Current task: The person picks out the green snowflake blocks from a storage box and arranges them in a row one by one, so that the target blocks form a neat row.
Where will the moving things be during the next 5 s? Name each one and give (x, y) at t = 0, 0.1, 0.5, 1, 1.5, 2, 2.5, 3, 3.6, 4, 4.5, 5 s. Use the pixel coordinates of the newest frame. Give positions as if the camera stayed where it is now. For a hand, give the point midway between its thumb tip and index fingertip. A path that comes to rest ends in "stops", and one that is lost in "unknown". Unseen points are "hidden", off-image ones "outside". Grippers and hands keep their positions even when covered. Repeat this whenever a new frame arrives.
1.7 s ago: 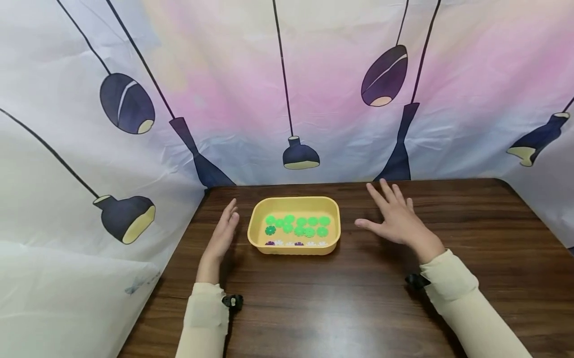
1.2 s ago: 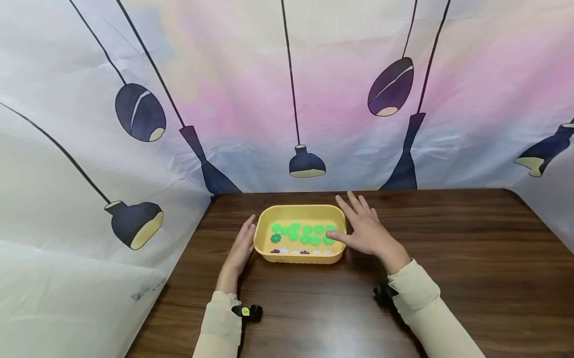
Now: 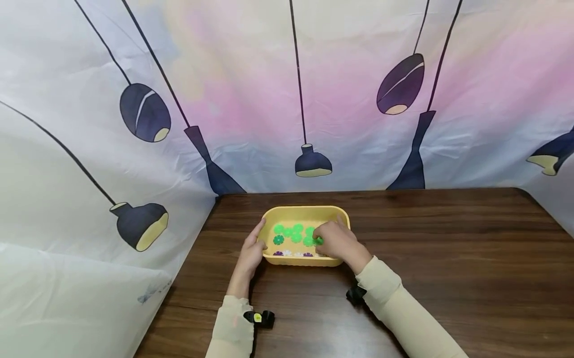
light green snowflake block: (319, 241) (319, 241) (319, 243) (318, 244) (318, 246) (319, 236) (326, 230) (347, 228) (366, 237) (377, 238) (380, 243) (382, 244)
right hand: (310, 251) (309, 251) (309, 251) (307, 251) (308, 247) (305, 230) (314, 228) (337, 224) (356, 233) (367, 235) (369, 239) (372, 242)

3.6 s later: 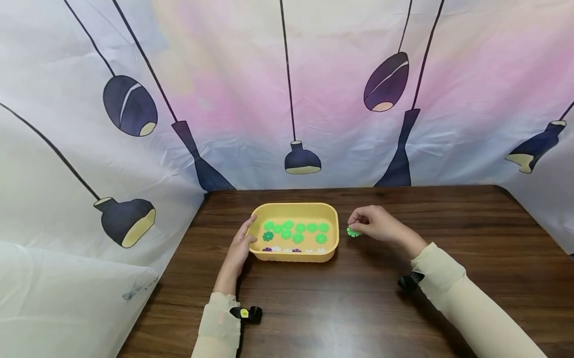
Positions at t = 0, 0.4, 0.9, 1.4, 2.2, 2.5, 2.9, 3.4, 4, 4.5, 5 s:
light green snowflake block: (352, 232) (364, 233) (367, 238) stops
right hand: (343, 229) (354, 231) (356, 234) (359, 237) (354, 232) (337, 223) (318, 220) (305, 236) (308, 244) stops

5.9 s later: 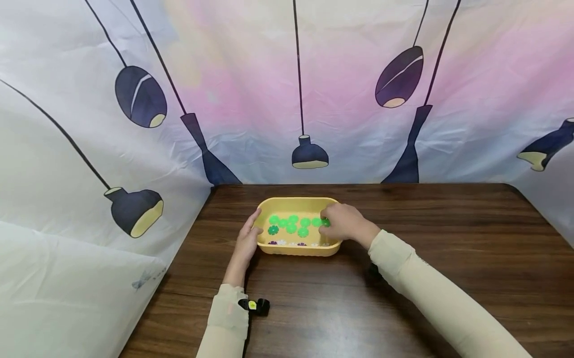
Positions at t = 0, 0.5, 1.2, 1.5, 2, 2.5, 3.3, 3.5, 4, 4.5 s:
light green snowflake block: (326, 224) (331, 219) (353, 217) (364, 219) (380, 227) (388, 231) stops
right hand: (319, 229) (320, 224) (343, 224) (359, 224) (373, 231) (378, 234) (378, 238) (377, 237) (344, 212) (299, 227)

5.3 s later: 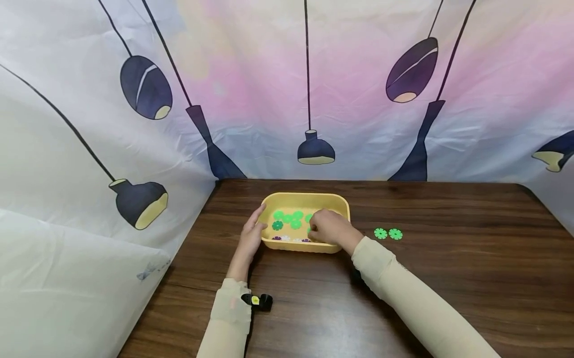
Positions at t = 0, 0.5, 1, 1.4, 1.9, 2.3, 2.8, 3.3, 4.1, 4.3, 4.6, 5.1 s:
light green snowflake block: (310, 228) (312, 228) (312, 228) (312, 229) (313, 228) (313, 227) (314, 227) (313, 227) (313, 227) (313, 226) (318, 222) (329, 216)
right hand: (308, 236) (303, 234) (299, 235) (300, 235) (301, 235) (302, 231) (303, 233) (302, 231) (302, 232) (303, 230) (305, 226) (316, 220)

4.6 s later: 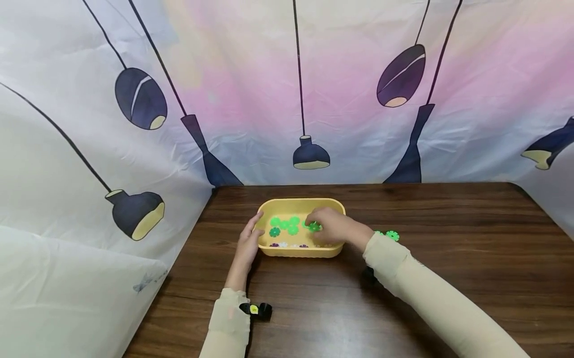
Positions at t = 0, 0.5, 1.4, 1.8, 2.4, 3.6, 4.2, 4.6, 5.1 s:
light green snowflake block: (315, 227) (325, 220) (342, 218) (356, 216) (373, 223) (408, 234) stops
right hand: (302, 230) (313, 225) (331, 223) (345, 219) (362, 227) (397, 241) (397, 241) (392, 236) (341, 215)

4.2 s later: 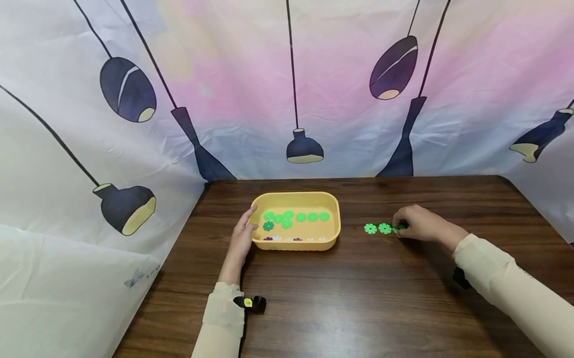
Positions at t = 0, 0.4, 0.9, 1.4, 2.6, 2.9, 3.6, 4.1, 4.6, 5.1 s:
light green snowflake block: (325, 217) (325, 217) (325, 217) (325, 217) (320, 220) (320, 218) (320, 214) (324, 211) (333, 204) (344, 201)
right hand: (389, 234) (385, 229) (334, 209) (311, 221) (313, 225) (312, 223) (307, 218) (311, 214) (321, 208) (333, 206)

